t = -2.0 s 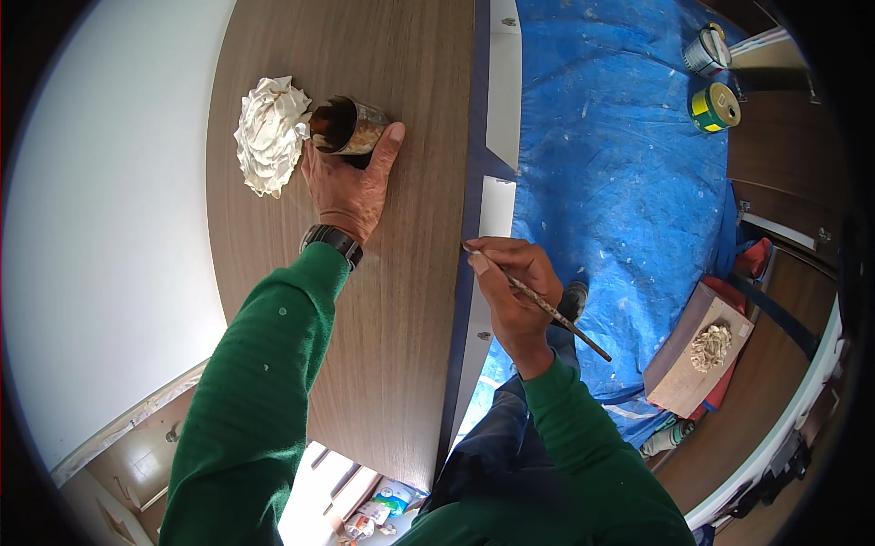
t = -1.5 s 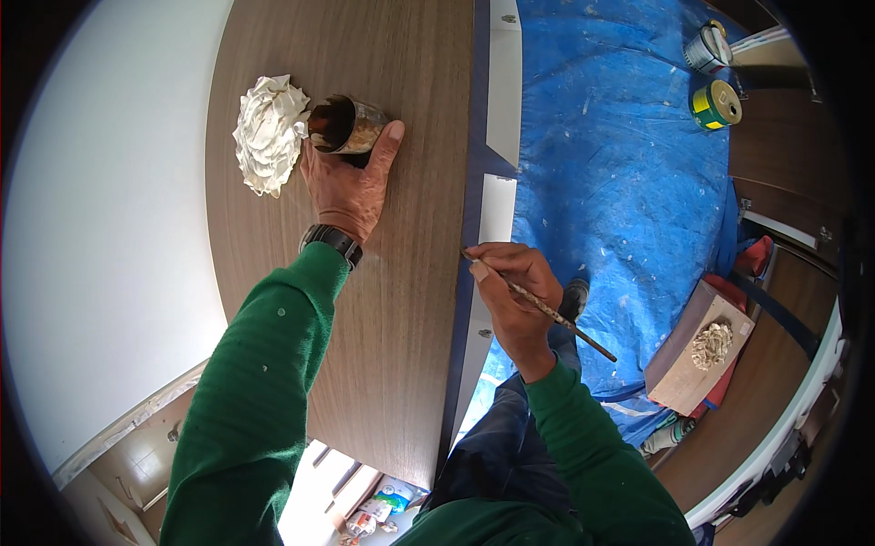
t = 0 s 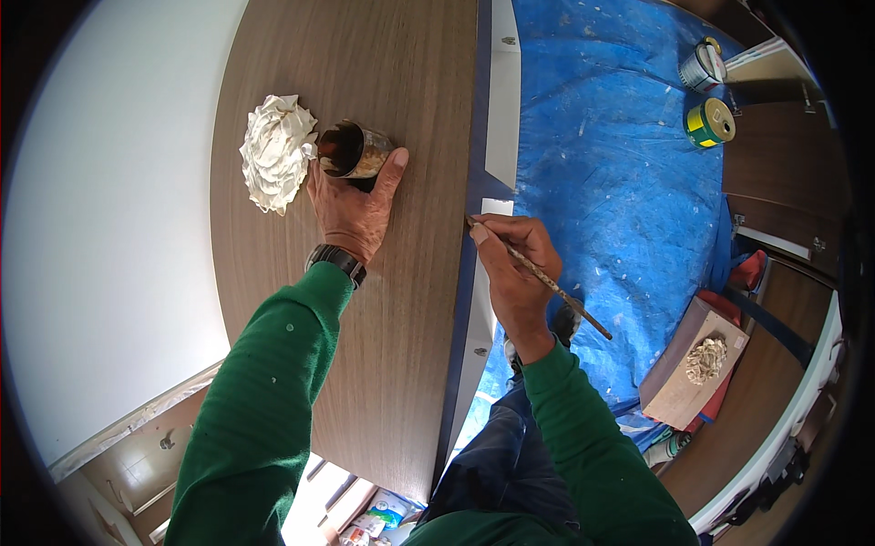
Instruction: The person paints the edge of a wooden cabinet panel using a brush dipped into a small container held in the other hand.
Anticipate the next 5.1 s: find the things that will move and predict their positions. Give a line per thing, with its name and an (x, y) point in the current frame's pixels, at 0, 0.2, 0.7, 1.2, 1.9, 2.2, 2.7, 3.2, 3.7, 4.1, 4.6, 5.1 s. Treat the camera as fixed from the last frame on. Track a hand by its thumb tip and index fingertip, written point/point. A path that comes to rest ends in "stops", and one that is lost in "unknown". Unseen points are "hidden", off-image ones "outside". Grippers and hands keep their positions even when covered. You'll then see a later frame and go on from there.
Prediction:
small stained paint container: (355, 150) (354, 150) (353, 150) (352, 148) (352, 144) (350, 141) (349, 138) (333, 143) (408, 375) (424, 502) (435, 526) (440, 526)
thin paintbrush: (539, 277) (538, 281) (534, 296) (530, 318) (522, 350) (518, 363) (538, 373) (585, 439) (559, 523) outside outside outside
left hand: (411, 159)/(344, 135) (410, 160)/(344, 134) (410, 158)/(341, 132) (409, 157)/(345, 132) (409, 155)/(348, 132) (408, 155)/(350, 133) (406, 152)/(362, 132) (380, 148)/(348, 134) (437, 392)/(404, 355) (441, 496)/(416, 499) (452, 516)/(434, 528) (451, 515)/(442, 527)
right hand: (480, 233)/(487, 228) (479, 239)/(486, 233) (478, 255)/(485, 250) (475, 281)/(483, 275) (468, 318)/(477, 313) (465, 333)/(473, 327) (486, 348)/(496, 342) (535, 418)/(547, 410) (523, 508)/(528, 504) outside outside outside

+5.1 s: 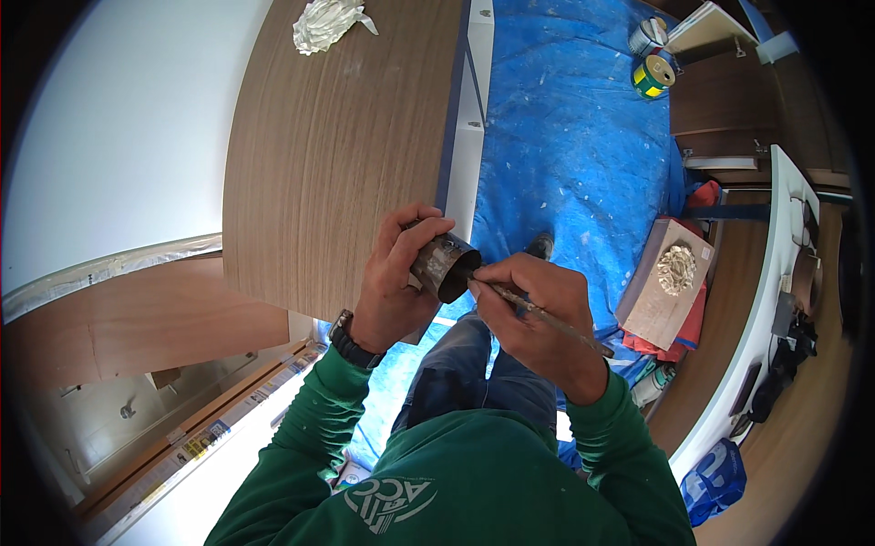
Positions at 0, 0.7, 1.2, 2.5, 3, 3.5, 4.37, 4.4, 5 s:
small stained paint container: (444, 266) (376, 81) (387, 37) stops
thin paintbrush: (536, 311) (558, 213) (516, 133) (499, 132) (500, 133) (500, 136) (500, 148) stops
left hand: (454, 273)/(452, 223) (407, 88)/(382, 76) (423, 42)/(385, 38) stops
right hand: (481, 293)/(488, 282) (521, 195)/(519, 180) (475, 112)/(481, 106) (459, 109)/(463, 105) (458, 110)/(462, 106) (457, 114)/(461, 109) (456, 128)/(460, 122) stops

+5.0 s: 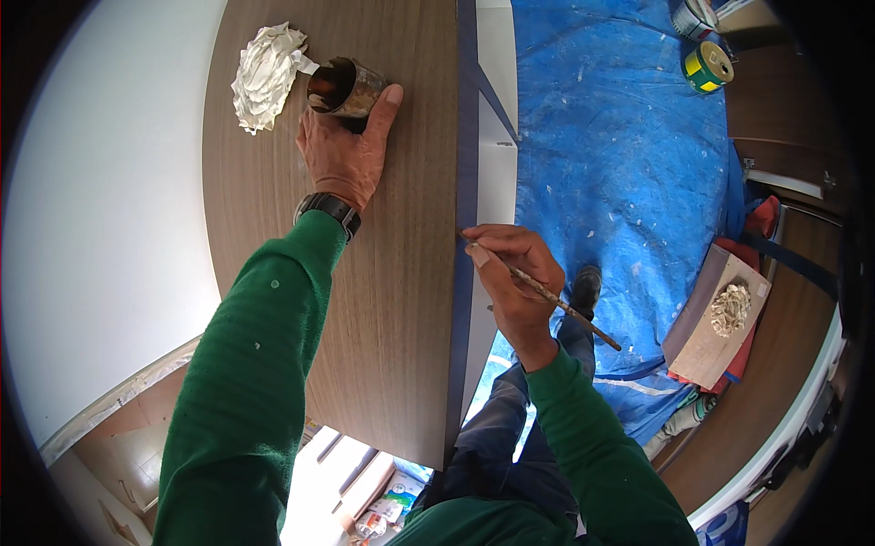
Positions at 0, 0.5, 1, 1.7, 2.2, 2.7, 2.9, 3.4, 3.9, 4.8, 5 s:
thin paintbrush: (540, 289) (540, 275) (538, 286) (536, 302) (536, 310) (533, 321) (534, 326) (532, 336) (532, 338) stops
right hand: (476, 253)/(482, 245) (472, 235)/(478, 227) (474, 249)/(478, 243) (475, 266)/(475, 259) (474, 276)/(474, 271) (472, 289)/(472, 283) (470, 294)/(473, 290) (466, 307)/(473, 302) stops

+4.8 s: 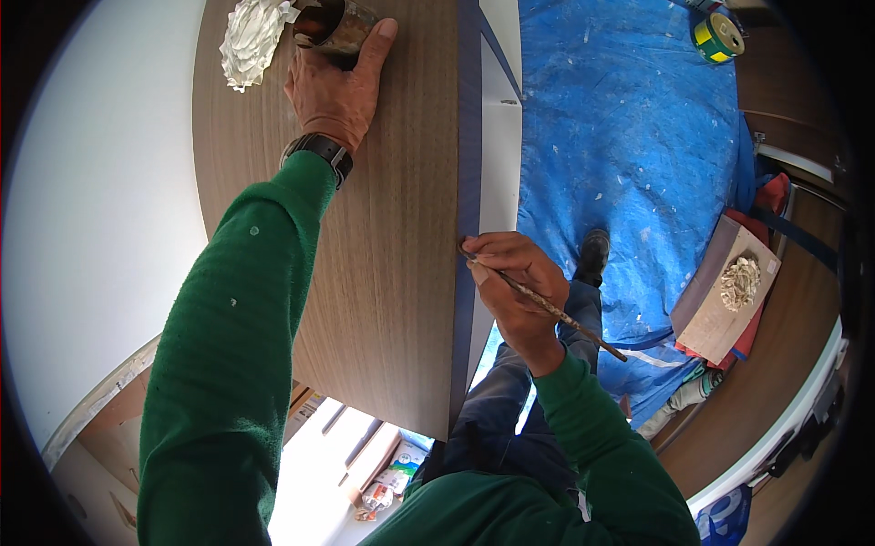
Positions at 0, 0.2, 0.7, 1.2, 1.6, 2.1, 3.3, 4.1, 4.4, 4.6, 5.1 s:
small stained paint container: (334, 26) (332, 26) (331, 27) (333, 28) (334, 29) (333, 32) (327, 40) (328, 46) (335, 47) (334, 41) (333, 26)
thin paintbrush: (544, 303) (540, 300) (540, 310) (539, 320) (541, 323) (539, 317) (536, 337) (535, 345) (534, 343) (532, 348) (550, 361)
right hand: (474, 268)/(484, 260) (472, 265)/(480, 258) (470, 276)/(477, 271) (469, 288)/(479, 283) (473, 291)/(483, 286) (470, 284)/(478, 278) (471, 307)/(478, 302) (470, 320)/(479, 311) (467, 318)/(476, 309) (466, 324)/(475, 315) (491, 336)/(500, 328)

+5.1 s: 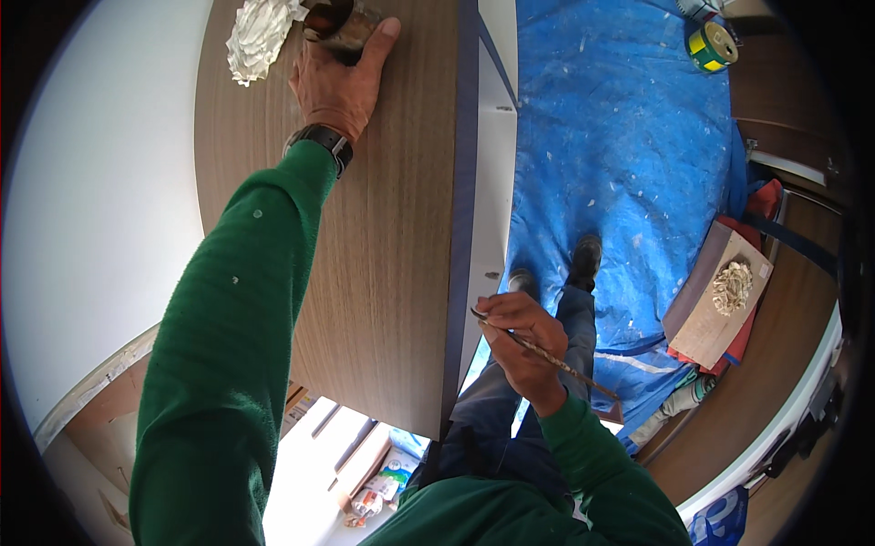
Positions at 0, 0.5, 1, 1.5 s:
small stained paint container: (342, 25) (321, 68) (396, 334) (479, 511)
thin paintbrush: (544, 355) (607, 450) (608, 510) outside
left hand: (399, 30)/(345, 28) (366, 58)/(344, 54) (428, 351)/(403, 325) (505, 511)/(468, 508)
right hand: (486, 330)/(495, 321) (564, 410)/(575, 406) (567, 492)/(570, 484) outside

